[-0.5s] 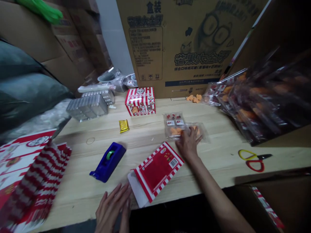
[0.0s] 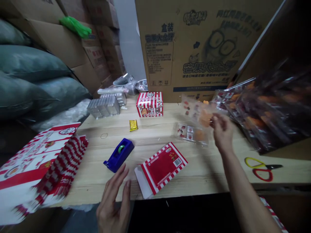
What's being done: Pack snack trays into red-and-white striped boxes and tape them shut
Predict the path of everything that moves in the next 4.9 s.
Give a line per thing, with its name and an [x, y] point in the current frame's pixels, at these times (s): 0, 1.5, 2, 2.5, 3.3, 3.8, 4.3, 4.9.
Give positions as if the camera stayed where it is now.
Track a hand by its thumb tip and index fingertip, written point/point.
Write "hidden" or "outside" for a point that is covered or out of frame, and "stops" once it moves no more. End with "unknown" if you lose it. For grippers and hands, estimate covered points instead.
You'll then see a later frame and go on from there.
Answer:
red-and-white striped box: [162, 168] [168, 181] [167, 183] [168, 180] [167, 176] stops
clear wrapped snack tray: [198, 113] [117, 203] [117, 202] [114, 199] [109, 195] [123, 195] [127, 194] [132, 191]
left hand: [130, 185]/[129, 170] [99, 207]/[100, 195] [101, 207]/[91, 195] unknown
right hand: [213, 118]/[209, 115] [170, 204]/[150, 172] [168, 206]/[150, 174] [166, 203]/[152, 171] [164, 196]/[155, 165] [165, 196]/[155, 165] [167, 196]/[155, 166] [165, 197]/[153, 166]

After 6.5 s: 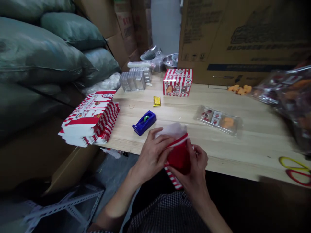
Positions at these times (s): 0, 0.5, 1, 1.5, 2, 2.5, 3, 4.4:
red-and-white striped box: [177, 157] [170, 178] [179, 177] [181, 180] [180, 181] [181, 181] [182, 179] [181, 182]
clear wrapped snack tray: [165, 157] [173, 168] [177, 161] [180, 164] [179, 165] [180, 165] [181, 162] [181, 164]
left hand: [173, 151]/[181, 142] [164, 164]/[165, 148] [169, 169]/[162, 157] [174, 169]/[177, 165] [164, 167]/[165, 157] [167, 165]/[172, 166] [170, 166]/[173, 161] [169, 161]/[169, 164]
right hand: [175, 162]/[191, 140] [185, 168]/[183, 155] [193, 170]/[190, 160] [190, 173]/[185, 162] [189, 173]/[185, 168] [196, 170]/[196, 160] [191, 169]/[192, 161] [194, 167]/[191, 167]

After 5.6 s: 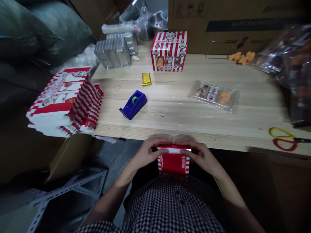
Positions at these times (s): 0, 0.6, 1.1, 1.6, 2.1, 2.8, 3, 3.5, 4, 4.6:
left hand: [168, 151]/[172, 144] [169, 147]/[172, 142] [166, 151]/[174, 145] [165, 150]/[173, 145] [166, 151]/[173, 147] [162, 158]/[172, 149] [161, 155]/[169, 148] [161, 154]/[169, 150] [158, 162]/[168, 151] [170, 156]/[178, 147]
right hand: [181, 151]/[178, 146] [181, 146]/[175, 143] [186, 153]/[178, 145] [184, 151]/[176, 146] [187, 154]/[178, 147] [188, 160]/[179, 152] [188, 159]/[179, 151] [186, 159]/[179, 153] [184, 157]/[177, 153] [184, 155]/[178, 147]

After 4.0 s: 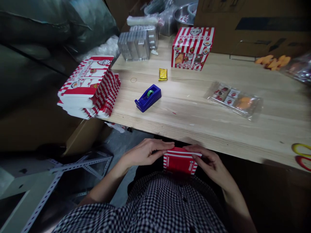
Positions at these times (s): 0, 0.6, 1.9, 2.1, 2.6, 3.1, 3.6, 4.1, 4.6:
red-and-white striped box: [181, 161] [183, 158] [181, 160] [182, 161] [182, 164] [181, 160] [179, 157] [182, 158] [215, 159]
left hand: [167, 155]/[178, 147] [180, 152]/[189, 144] [141, 98]/[139, 100] [142, 99]/[139, 103] [139, 100]/[138, 102] [137, 111]/[135, 113] [177, 149]/[165, 135] [178, 153]/[175, 136] [203, 204]/[233, 222]
right hand: [193, 155]/[186, 149] [193, 153]/[188, 145] [189, 152]/[185, 148] [190, 154]/[185, 149] [191, 156]/[186, 151] [192, 156]/[187, 151] [184, 158]/[179, 152] [187, 159]/[184, 155] [275, 209]/[244, 178]

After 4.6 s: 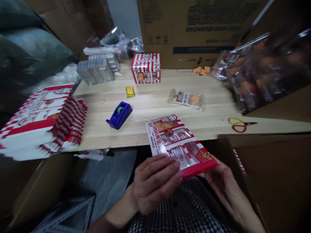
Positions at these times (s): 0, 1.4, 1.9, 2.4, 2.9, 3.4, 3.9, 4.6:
red-and-white striped box: [179, 146] [259, 148] hidden hidden hidden hidden hidden hidden
red-and-white striped box: [36, 111] [36, 111] [43, 116] [105, 130] [164, 142] [161, 144] [164, 153] [164, 161]
left hand: [175, 184]/[188, 181] [167, 146]/[174, 136] [59, 121]/[49, 127] unknown

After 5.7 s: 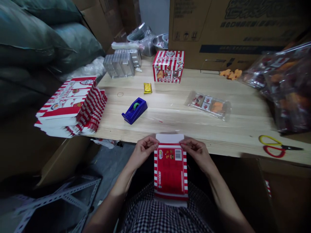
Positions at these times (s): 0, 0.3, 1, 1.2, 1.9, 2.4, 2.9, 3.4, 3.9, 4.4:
red-and-white striped box: [171, 170] [171, 169] [171, 170] [172, 170] [173, 173] [175, 172] [175, 172] [177, 176] [174, 164] [167, 169]
left hand: [160, 143]/[159, 143] [159, 142]/[157, 146] [160, 141]/[162, 136] [162, 140]/[164, 133] [163, 146]/[168, 144] [168, 143]/[172, 140] [167, 144]/[172, 141] [168, 154]/[177, 146] [163, 151]/[166, 141] [156, 144]/[159, 138]
right hand: [182, 144]/[181, 142] [181, 143]/[180, 144] [182, 142]/[178, 134] [180, 139]/[176, 132] [185, 146]/[180, 145] [181, 143]/[176, 141] [181, 144]/[176, 142] [190, 154]/[183, 148] [194, 157]/[189, 152] [181, 153]/[175, 144]

